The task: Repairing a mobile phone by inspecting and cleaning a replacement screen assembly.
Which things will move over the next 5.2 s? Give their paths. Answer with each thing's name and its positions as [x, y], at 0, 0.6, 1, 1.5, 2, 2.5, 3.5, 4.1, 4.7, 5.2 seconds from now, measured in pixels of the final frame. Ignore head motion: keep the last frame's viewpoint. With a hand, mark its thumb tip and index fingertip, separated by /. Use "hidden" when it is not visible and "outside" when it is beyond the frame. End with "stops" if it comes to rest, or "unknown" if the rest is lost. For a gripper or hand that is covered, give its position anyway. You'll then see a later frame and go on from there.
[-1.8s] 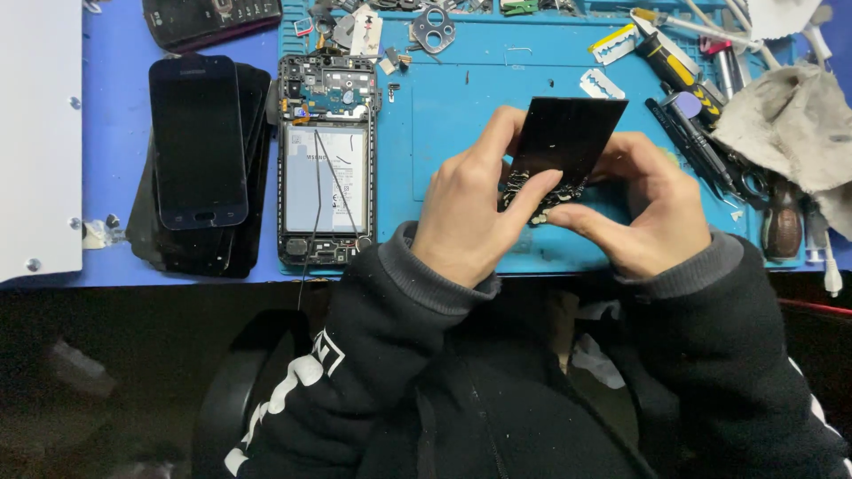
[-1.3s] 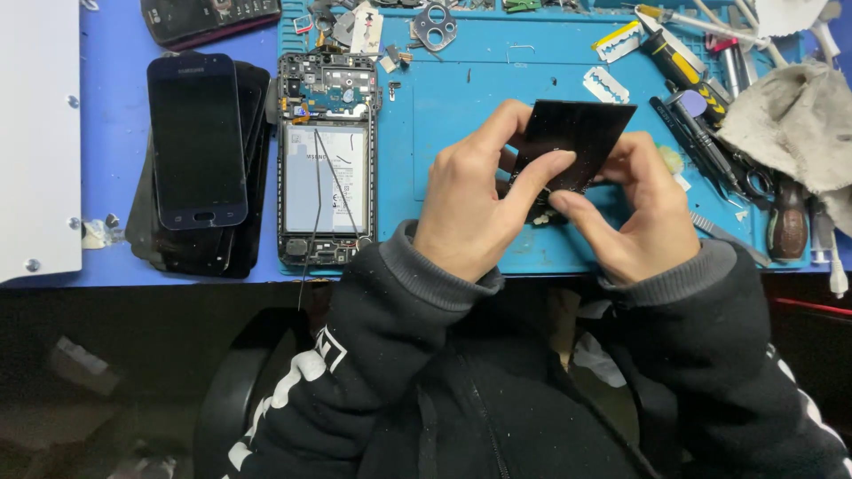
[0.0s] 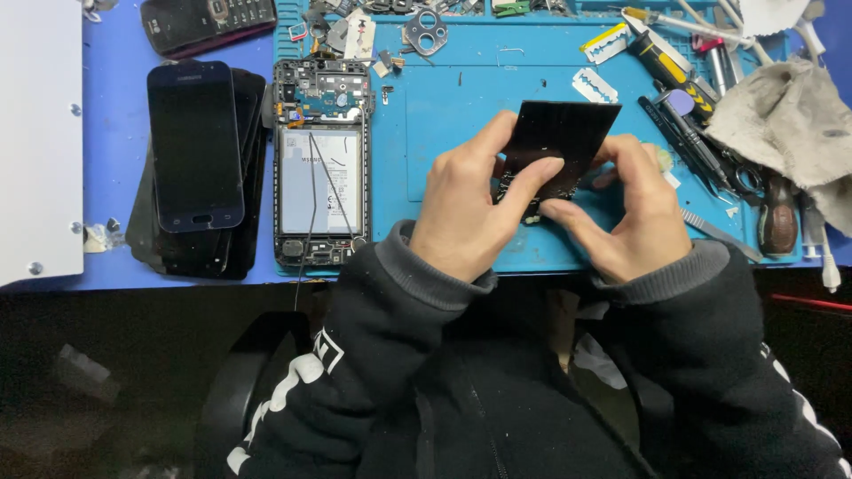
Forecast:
left hand: [557, 166]/[532, 133] [560, 167]/[538, 135] [556, 223]/[523, 126] [555, 195]/[532, 129] [551, 175]/[534, 131] [567, 185]/[541, 138] [555, 222]/[535, 132] [551, 211]/[528, 129] [554, 201]/[541, 132] [554, 190]/[528, 127]
right hand: [550, 209]/[582, 156] [549, 207]/[579, 162] [548, 182]/[581, 160] [569, 179]/[579, 158] [550, 210]/[569, 167] [549, 203]/[580, 166] [559, 180]/[588, 171] [556, 181]/[586, 173] [575, 177]/[586, 172] [577, 193]/[577, 164]

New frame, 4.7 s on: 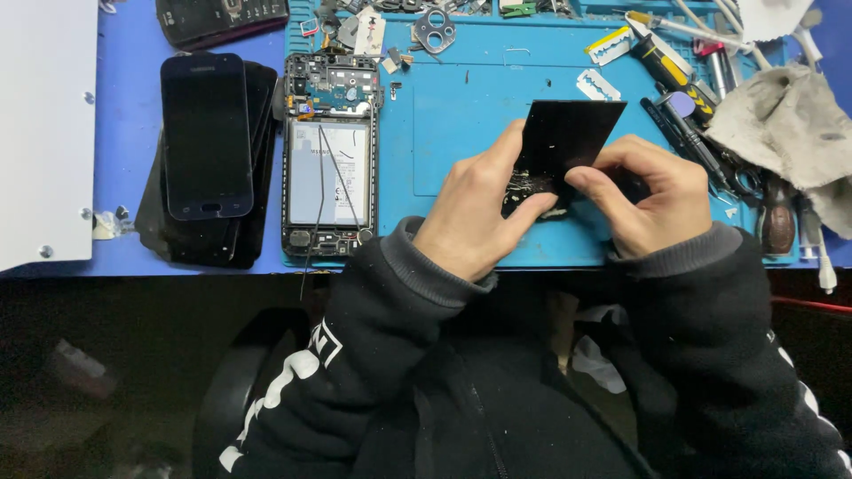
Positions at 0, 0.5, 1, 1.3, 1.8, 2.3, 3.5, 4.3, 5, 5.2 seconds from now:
left hand: [556, 199]/[544, 130] [556, 189]/[531, 125] [563, 182]/[537, 119] [571, 203]/[529, 113] [557, 198]/[519, 112] [562, 195]/[536, 125] [558, 171]/[538, 134] [540, 173]/[526, 149] [543, 171]/[528, 148] [541, 201]/[530, 150]
right hand: [577, 177]/[589, 172] [579, 192]/[579, 163] [560, 212]/[575, 173] [572, 179]/[585, 168] [582, 170]/[583, 168] [593, 179]/[591, 172] [558, 202]/[580, 174] [567, 189]/[585, 135] [548, 204]/[580, 139] [557, 171]/[584, 141]

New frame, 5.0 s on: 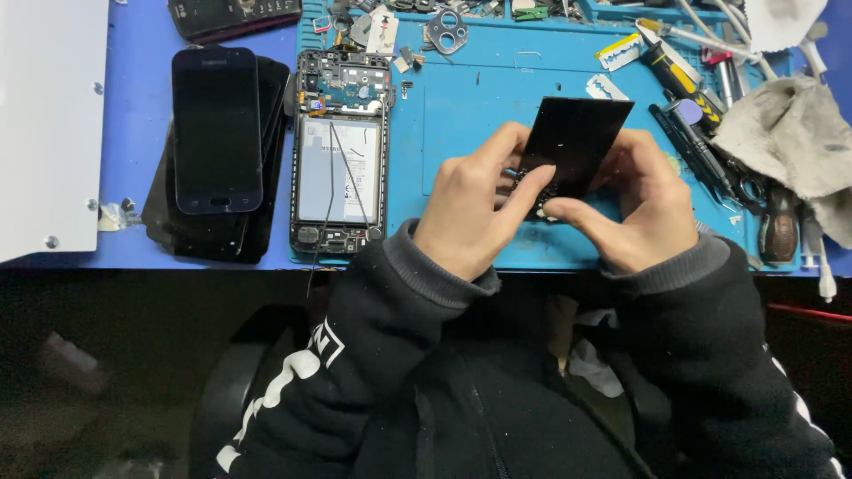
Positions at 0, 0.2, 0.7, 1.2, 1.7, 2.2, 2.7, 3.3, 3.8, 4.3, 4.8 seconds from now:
black phone screen panel: [567, 152] [569, 156] [567, 155] [563, 155] [556, 151] [561, 156] [556, 148] [566, 148] [557, 143] [549, 127] [552, 132]
left hand: [551, 174]/[536, 151] [547, 205]/[538, 153] [552, 173]/[531, 158] [550, 173]/[531, 160] [561, 220]/[548, 150] [541, 216]/[525, 139] [541, 178]/[526, 152] [541, 180]/[533, 153] [572, 231]/[531, 136] [535, 168]/[513, 123] [547, 160]/[526, 144]
right hand: [553, 207]/[587, 144] [563, 174]/[590, 146] [560, 187]/[582, 153] [541, 215]/[571, 149] [543, 187]/[585, 137] [551, 174]/[566, 134] [542, 208]/[577, 124] [545, 208]/[581, 144] [545, 187]/[581, 131] [557, 154]/[573, 121] [544, 195]/[573, 125]

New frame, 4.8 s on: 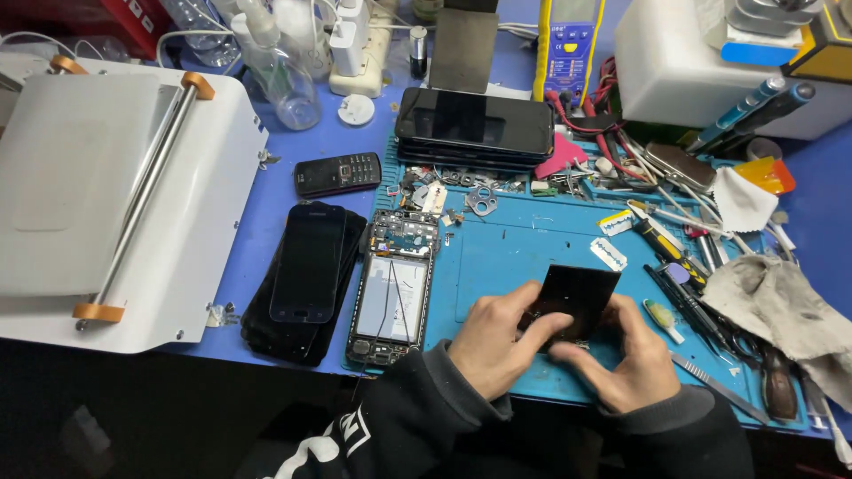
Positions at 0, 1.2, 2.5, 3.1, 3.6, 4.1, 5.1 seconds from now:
left hand: [564, 323]/[548, 308] [578, 384]/[563, 309] [554, 360]/[546, 309] [554, 342]/[545, 310] [558, 332]/[552, 316] [571, 372]/[562, 311] [558, 347]/[550, 313]
right hand: [559, 352]/[584, 302] [562, 341]/[595, 306] [554, 335]/[589, 310] [560, 338]/[586, 311] [545, 369]/[584, 308] [554, 349]/[588, 311] [559, 382]/[590, 308]

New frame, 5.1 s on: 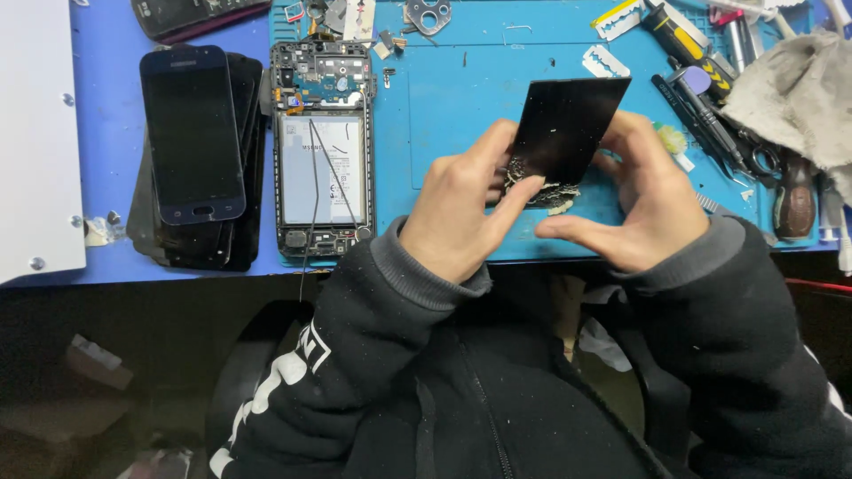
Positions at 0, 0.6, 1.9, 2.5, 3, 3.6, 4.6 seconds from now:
black phone screen panel: [558, 137] [563, 141] [549, 141] [556, 147] [563, 138] [573, 140] [586, 148]
left hand: [540, 184]/[526, 139] [539, 174]/[534, 147] [450, 194]/[458, 126] [521, 165]/[522, 136] [518, 145]/[519, 129] [545, 215]/[531, 130] [541, 159]/[543, 144]
right hand: [546, 226]/[581, 118] [534, 209]/[573, 122] [564, 165]/[597, 107] [588, 156]/[607, 109] [529, 169]/[598, 97] [536, 163]/[583, 112] [541, 204]/[586, 107]

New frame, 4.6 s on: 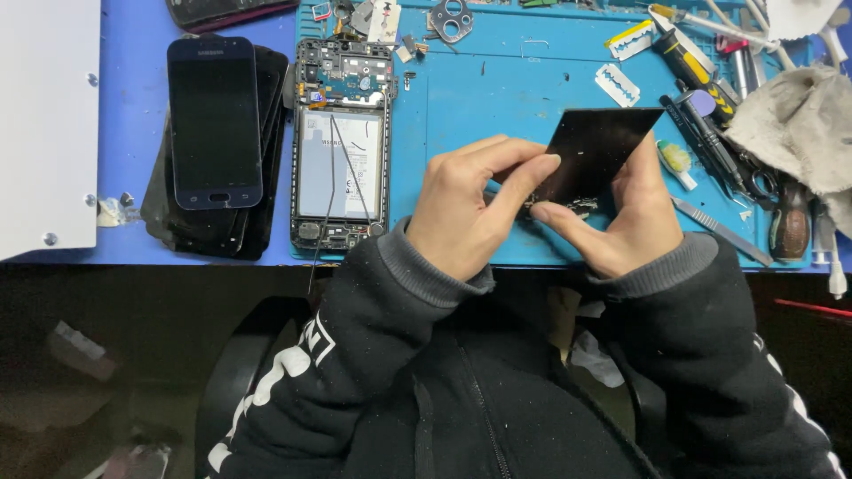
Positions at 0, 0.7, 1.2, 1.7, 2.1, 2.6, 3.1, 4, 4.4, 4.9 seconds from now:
black phone screen panel: [587, 160] [570, 152] [593, 154] [580, 152] [582, 147] [569, 151] [578, 151] [571, 146] [577, 148] [585, 151]
left hand: [544, 168]/[546, 154] [526, 167]/[535, 139] [543, 173]/[550, 148] [530, 170]/[542, 147] [540, 174]/[539, 150] [531, 171]/[534, 141] [550, 207]/[546, 142] [534, 161]/[538, 142] [539, 207]/[546, 145] [541, 180]/[551, 144]
right hand: [541, 213]/[588, 120] [578, 163]/[604, 117] [610, 170]/[637, 141] [590, 169]/[608, 128] [589, 162]/[612, 124] [588, 175]/[599, 137] [541, 163]/[597, 89] [534, 187]/[604, 113] [543, 156]/[613, 82] [550, 198]/[605, 114]

